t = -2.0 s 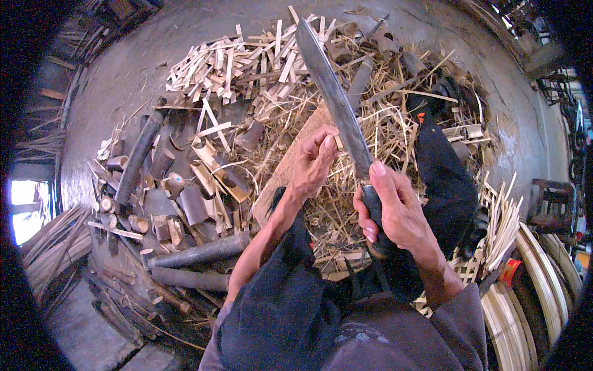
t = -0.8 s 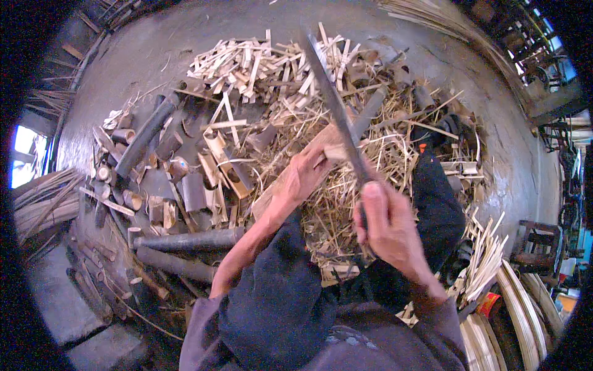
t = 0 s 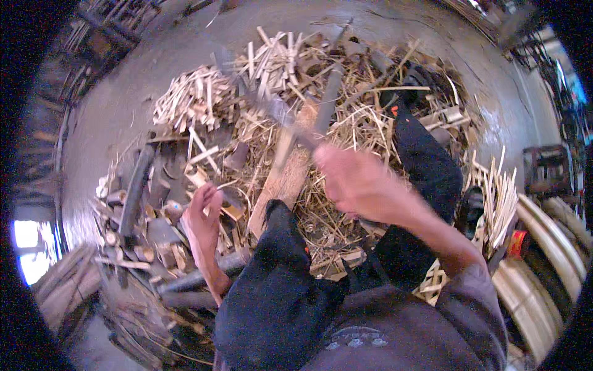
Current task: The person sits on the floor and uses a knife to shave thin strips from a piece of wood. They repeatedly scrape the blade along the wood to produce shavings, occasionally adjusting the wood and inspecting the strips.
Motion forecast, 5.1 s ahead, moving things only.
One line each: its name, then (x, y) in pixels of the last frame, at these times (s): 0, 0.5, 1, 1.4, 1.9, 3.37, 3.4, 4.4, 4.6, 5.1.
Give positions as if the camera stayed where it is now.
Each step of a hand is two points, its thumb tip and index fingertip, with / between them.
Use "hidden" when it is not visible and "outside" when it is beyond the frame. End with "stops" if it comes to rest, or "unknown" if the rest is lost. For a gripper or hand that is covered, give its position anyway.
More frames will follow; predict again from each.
large knife with black handle: (283, 116) (310, 118) (333, 105) (338, 120) (329, 139) (305, 153) (295, 162) (289, 162) (284, 160) (278, 176)
pale flat bamboo strip: (284, 148) (300, 154) (325, 120) (332, 117) (332, 119) (303, 124) (301, 123) (273, 131) (255, 139) (235, 179)
pale flat bamboo strip: hidden hidden hidden hidden hidden (337, 98) (339, 102) (349, 113) stops
left hand: (223, 191)/(213, 181) (322, 112)/(310, 96) (350, 92)/(339, 87) (355, 91)/(345, 87) (354, 92)/(343, 89) (323, 84)/(305, 65) (325, 84)/(307, 68) (281, 80)/(287, 73) (239, 94)/(240, 84) (199, 165)/(181, 152)
right hand: (322, 148)/(323, 170) (318, 153)/(318, 132) (340, 131)/(341, 126) (343, 141)/(342, 137) (331, 160)/(331, 159) (303, 170)/(306, 161) (303, 174)/(305, 165) (304, 184)/(310, 180) (292, 186)/(298, 190) (283, 200)/(288, 203)

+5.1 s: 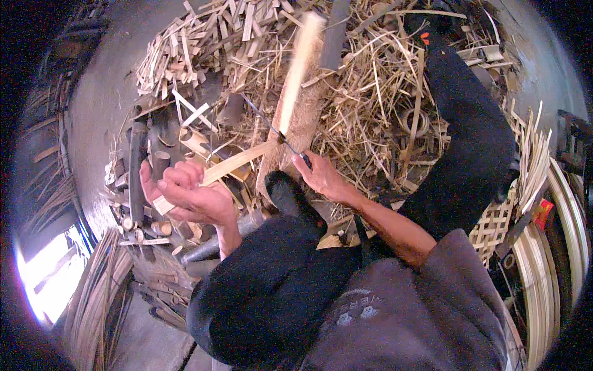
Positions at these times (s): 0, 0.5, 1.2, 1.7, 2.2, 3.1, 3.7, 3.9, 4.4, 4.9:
large knife with black handle: (281, 137) (272, 170) (295, 138) (287, 149) stops
pale flat bamboo strip: (221, 171) (226, 189) (235, 169) (214, 170) (221, 177) stops
pale flat bamboo strip: (298, 72) (298, 72) (298, 72) (298, 72) (361, 47) (339, 153) (334, 162) (334, 161) (331, 160) (324, 157)
left hand: (166, 182)/(144, 168) (180, 192)/(137, 194) (182, 178)/(135, 184) (161, 185)/(149, 179) (252, 183)/(251, 174) (249, 163)/(267, 159) (254, 162)/(272, 157) (255, 161)/(273, 157) (256, 157)/(274, 155) (247, 156)/(264, 153)
right hand: (291, 165)/(299, 164) (284, 180)/(293, 178) (312, 159)/(318, 159) (346, 123)/(349, 126) (363, 79)/(370, 85) (331, 148)/(355, 147) (334, 159)/(354, 157) (335, 158)/(355, 157) (331, 158)/(352, 157) (330, 162)/(340, 149)

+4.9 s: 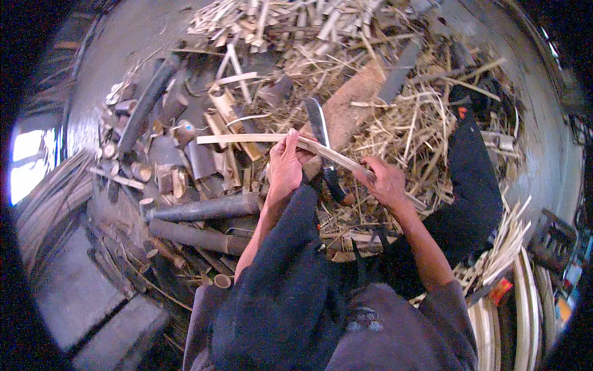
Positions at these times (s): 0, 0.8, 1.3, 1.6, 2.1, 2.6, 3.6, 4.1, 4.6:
pale flat bamboo strip: (245, 138) (245, 138) (245, 138) (235, 139) (180, 148) (221, 135) (331, 183) (328, 181) (314, 144)
pale flat bamboo strip: (352, 166) (302, 183) (255, 143) (247, 137) (196, 137) (224, 134) (330, 181) (327, 180) (313, 143)
left hand: (289, 131)/(303, 136) (240, 139)/(253, 143) (209, 149)/(218, 145) (211, 136)/(219, 130) (147, 139)/(160, 119) (191, 103)/(188, 94) (271, 105)/(271, 89) (269, 101)/(266, 85) (283, 92)/(293, 92)
right hand: (360, 171)/(370, 165) (360, 202)/(369, 201) (309, 153)/(313, 149) (301, 147)/(305, 143) (303, 147)/(292, 135) (334, 160)/(336, 133) (346, 119)/(343, 123) (377, 112)/(373, 118) (318, 167)/(317, 151)

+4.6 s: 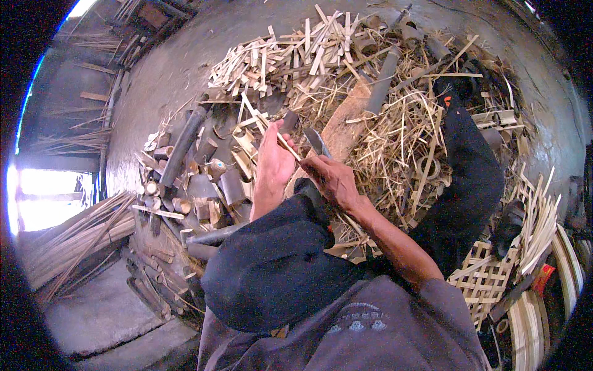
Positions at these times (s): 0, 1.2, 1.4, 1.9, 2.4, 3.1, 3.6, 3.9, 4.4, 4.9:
large knife with black handle: (321, 150) (321, 150) (321, 150) (321, 150) (321, 150) (335, 188) (365, 179) (383, 149) (338, 98) (323, 116)
pale flat bamboo strip: (292, 151) (308, 172) (331, 159) (553, 244) hidden hidden hidden hidden hidden hidden
pale flat bamboo strip: (292, 151) (307, 172) (329, 159) (553, 244) hidden hidden hidden hidden hidden hidden
grey-green bamboo section: (383, 82) (383, 82) (383, 82) (383, 82) (383, 82) (385, 94) (350, 85) (282, 105) (305, 115) (325, 137)
left hand: (273, 123)/(282, 122) (229, 116)/(246, 113) (267, 92)/(285, 90) (378, 160)/(380, 162) (373, 176)/(369, 179) (372, 124)/(362, 112) (346, 121)/(348, 114) (290, 101)/(290, 98) (308, 125)/(304, 116) (325, 142)/(320, 140)
right hand: (312, 176)/(307, 162) (324, 211)/(322, 209) (355, 208)/(357, 207) (545, 253)/(553, 255) (371, 174)/(373, 167) (344, 228)/(354, 205) (362, 204)/(368, 198) (379, 200)/(386, 187) (359, 165)/(361, 131) (346, 165)/(342, 138)

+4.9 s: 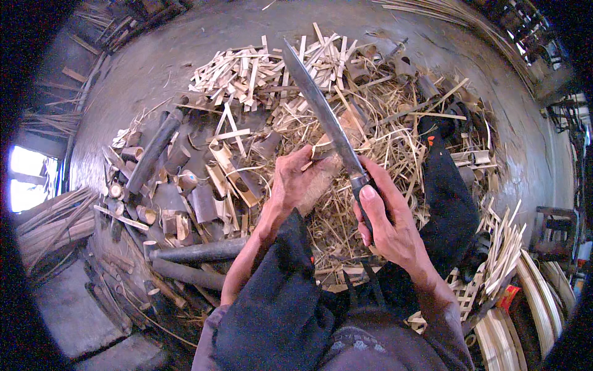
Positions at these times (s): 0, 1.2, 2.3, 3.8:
large knife with black handle: (337, 137) (333, 121) (319, 166) (275, 190)
grey-green bamboo section: (323, 156) (349, 155) (335, 177) (293, 152)
left hand: (326, 162)/(320, 159) outside (331, 105)/(329, 98) (221, 148)/(223, 153)
right hand: (366, 190)/(358, 163) (366, 182)/(366, 150) (323, 193)/(325, 179) (291, 209)/(297, 209)

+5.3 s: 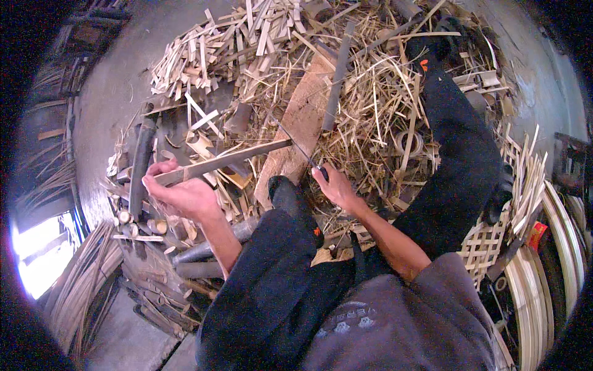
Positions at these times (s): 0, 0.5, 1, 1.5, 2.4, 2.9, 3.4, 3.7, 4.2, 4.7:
large knife with black handle: (302, 152) (233, 179) (273, 165) (295, 155) (300, 154) (306, 148) (310, 141) (313, 143) (314, 148) (303, 155)
grey-green bamboo section: (222, 161) (235, 160) (225, 160) (231, 159) (232, 160) (249, 158) hidden hidden hidden hidden
narrow bamboo slat with dark skin: hidden hidden hidden hidden hidden hidden (299, 155) (291, 153) (211, 125) (230, 152)
left hand: (139, 186)/(164, 181) (145, 187)/(176, 186) (141, 177)/(167, 175) (142, 183)/(172, 180) (146, 183)/(165, 164) (199, 136)/(193, 129) (314, 187)/(315, 178) (309, 190)/(314, 182) (225, 120)/(225, 120) (143, 162)/(170, 150)
right hand: (314, 172)/(323, 171) (268, 202)/(274, 190) (290, 184)/(295, 178) (313, 172)/(319, 168) (314, 177)/(322, 175) (319, 166)/(324, 173) (322, 162)/(324, 166) (328, 154)/(330, 165) (323, 172)/(326, 172) (312, 172)/(319, 171)

